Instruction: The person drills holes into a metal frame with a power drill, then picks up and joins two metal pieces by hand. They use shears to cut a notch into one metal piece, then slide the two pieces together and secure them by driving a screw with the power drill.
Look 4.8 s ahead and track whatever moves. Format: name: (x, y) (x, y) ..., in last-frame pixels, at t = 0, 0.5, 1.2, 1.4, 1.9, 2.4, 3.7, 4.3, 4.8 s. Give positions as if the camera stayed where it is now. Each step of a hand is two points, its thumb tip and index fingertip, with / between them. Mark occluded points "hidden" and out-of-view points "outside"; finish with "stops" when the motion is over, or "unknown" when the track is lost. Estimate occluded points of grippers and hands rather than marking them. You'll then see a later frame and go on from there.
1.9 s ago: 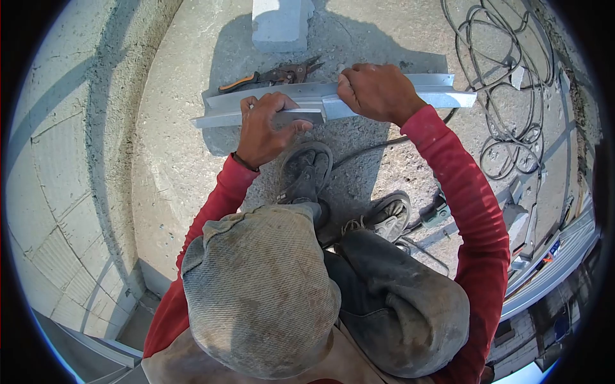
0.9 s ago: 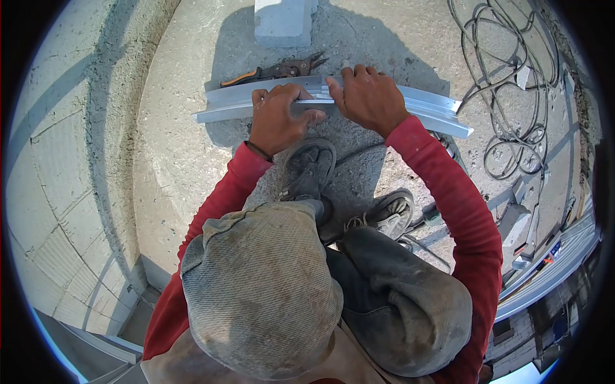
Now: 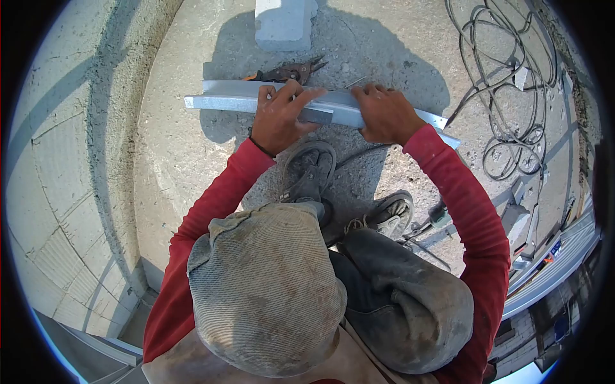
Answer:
short silver metal channel: (254, 97) (257, 110) (320, 124) (365, 106) (424, 106) (442, 112) (413, 77) (397, 154) (395, 154)
short silver metal channel: (384, 113) (388, 107) (413, 46) (505, 57) (531, 49) (553, 67) outside (467, 10) outside
left hand: (313, 127)/(322, 89) (312, 127)/(314, 77) (345, 99)/(332, 81) (378, 91)/(355, 70) (435, 95)/(407, 72) (449, 99)/(424, 69) (435, 48)/(416, 28) (421, 97)/(414, 73) (428, 72)/(412, 63)
right hand: (369, 120)/(360, 92) (361, 104)/(352, 84) (442, 77)/(472, 52) (535, 54)/(539, 33) unknown

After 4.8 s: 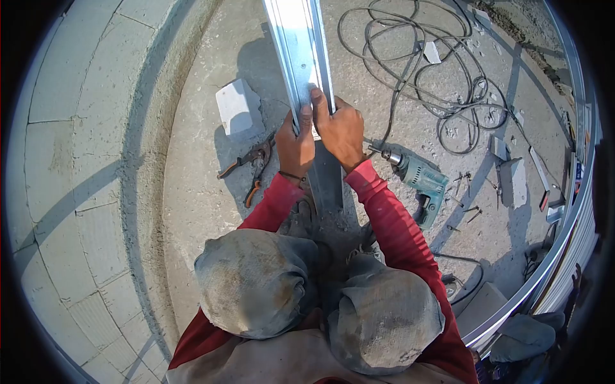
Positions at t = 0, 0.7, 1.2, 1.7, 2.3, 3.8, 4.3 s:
short silver metal channel: (324, 171) (298, 162) (281, 172) (275, 178) (303, 175) (332, 185) (332, 194)
short silver metal channel: (300, 53) (322, 56) (373, 59) (411, 90) (383, 79) (396, 89) (375, 79)
left hand: (307, 107)/(308, 106) (306, 96)/(311, 105) (311, 144)/(330, 147) (318, 144)/(317, 133) (339, 129)/(326, 132) (366, 176)/(348, 126) (356, 162)/(346, 143)
right hand: (316, 92)/(326, 110) (316, 94)/(326, 78) (325, 153)/(316, 114) (322, 160)/(307, 145) (394, 83)/(380, 66) (419, 46)/(412, 55) (373, 66)/(396, 73)

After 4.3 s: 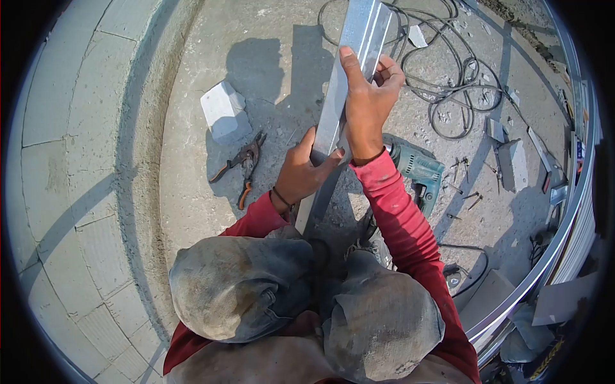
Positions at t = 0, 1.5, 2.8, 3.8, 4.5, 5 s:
short silver metal channel: (319, 190) (311, 156) (294, 167) (295, 173) (304, 178) (253, 149)
short silver metal channel: (352, 67) (408, 97) (280, 67) (272, 74) (317, 69) (355, 67)
left hand: (341, 155)/(330, 136) (339, 155)/(325, 114) (304, 126)/(295, 103) (306, 140)/(286, 110) (309, 160)/(293, 125) (252, 137)/(256, 126)
right hand: (347, 53)/(375, 58) (374, 112)/(350, 98) (299, 138)/(308, 96) (306, 138)/(305, 110) (314, 103)/(327, 99) (348, 78)/(363, 78)

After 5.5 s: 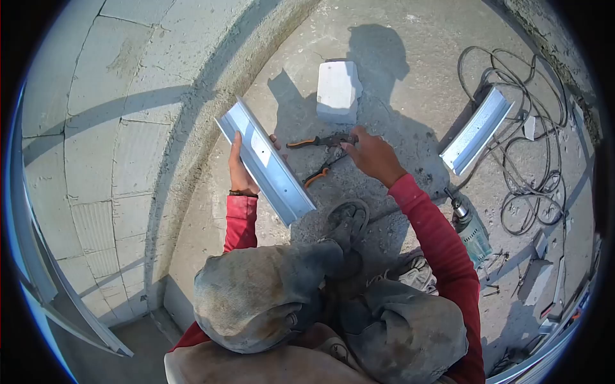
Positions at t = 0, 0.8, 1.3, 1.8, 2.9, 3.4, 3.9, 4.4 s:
short silver metal channel: (265, 163) (300, 152) (316, 122) (270, 113) (312, 120) (316, 133) (322, 135) (323, 136)
orange-handled tin snips: (332, 143) (361, 170) (387, 194) (360, 213) (350, 69) (345, 75) (336, 64) (310, 43)
left hand: (238, 135)/(263, 130) (293, 123)/(308, 125) (324, 105)/(326, 104) (266, 88)/(263, 83) (306, 114)/(306, 98) (325, 115)/(321, 108) (328, 119)/(312, 127) (328, 121)/(314, 128)
right hand: (346, 149)/(355, 133) (335, 176)/(353, 163) (388, 205)/(394, 188) (361, 222)/(378, 208) (373, 104)/(383, 96) (383, 105)/(390, 96) (375, 79)/(384, 74) (352, 74)/(359, 70)

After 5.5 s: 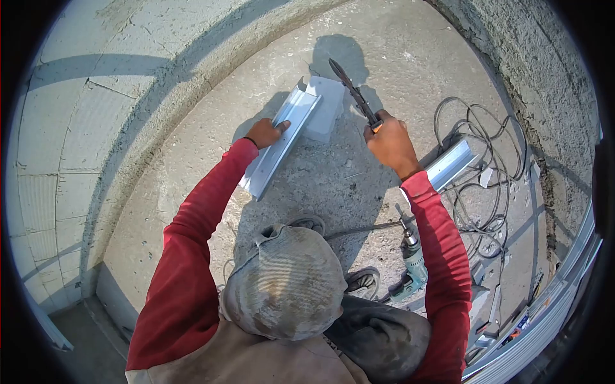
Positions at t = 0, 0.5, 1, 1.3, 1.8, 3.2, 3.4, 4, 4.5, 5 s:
short silver metal channel: (281, 140) (289, 145) (291, 138) (277, 142) (338, 152) (386, 221) (375, 229) (371, 224) stops
short silver metal channel: (440, 173) (440, 173) (440, 173) (440, 173) (438, 171) (478, 169) (468, 166) (451, 178) (439, 156) (443, 150)
orange-handled tin snips: (360, 102) (356, 111) (358, 115) (363, 171) (354, 167) stops
left hand: (289, 123)/(271, 130) (299, 131)/(280, 137) (299, 126)/(276, 127) (287, 128)/(284, 132) (323, 106)/(359, 122) (407, 221)/(410, 165) (406, 240)/(415, 174) (402, 217)/(393, 184) (394, 212)/(384, 188) (388, 210)/(385, 180)
right hand: (370, 129)/(375, 123) (363, 137)/(368, 130) (368, 139)/(376, 137) (350, 181)/(375, 175) (423, 172)/(440, 187) (470, 181)/(466, 171) (463, 184)/(455, 168) (419, 197)/(411, 181) (421, 184)/(400, 182) (391, 183)/(409, 177)

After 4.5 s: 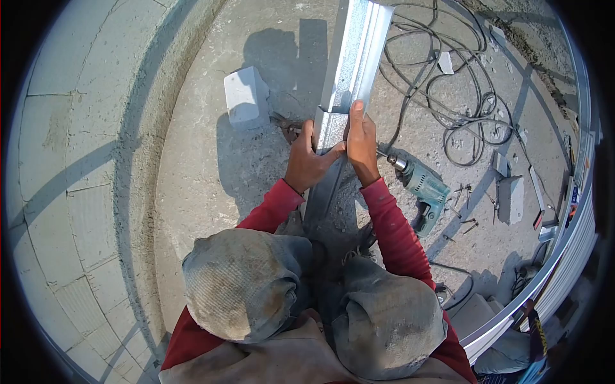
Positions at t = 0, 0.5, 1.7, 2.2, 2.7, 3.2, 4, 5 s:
short silver metal channel: (327, 165) (328, 168) (307, 146) (296, 146) (310, 154) (307, 158) (306, 165) (331, 146)
short silver metal channel: (356, 65) (353, 58) (268, 53) (244, 56) (269, 60) (263, 60) (262, 65) (417, 82)
left hand: (346, 146)/(323, 129) (341, 148)/(319, 122) (309, 116)/(311, 105) (290, 110)/(291, 98) (310, 122)/(309, 107) (304, 123)/(302, 108) (301, 132)/(305, 109) (336, 136)/(320, 86)
right hand: (352, 102)/(340, 115) (315, 120)/(344, 104) (317, 132)/(324, 112) (309, 150)/(316, 141) (316, 140)/(317, 144) (313, 144)/(310, 141) (309, 149)/(313, 130) (323, 158)/(347, 109)

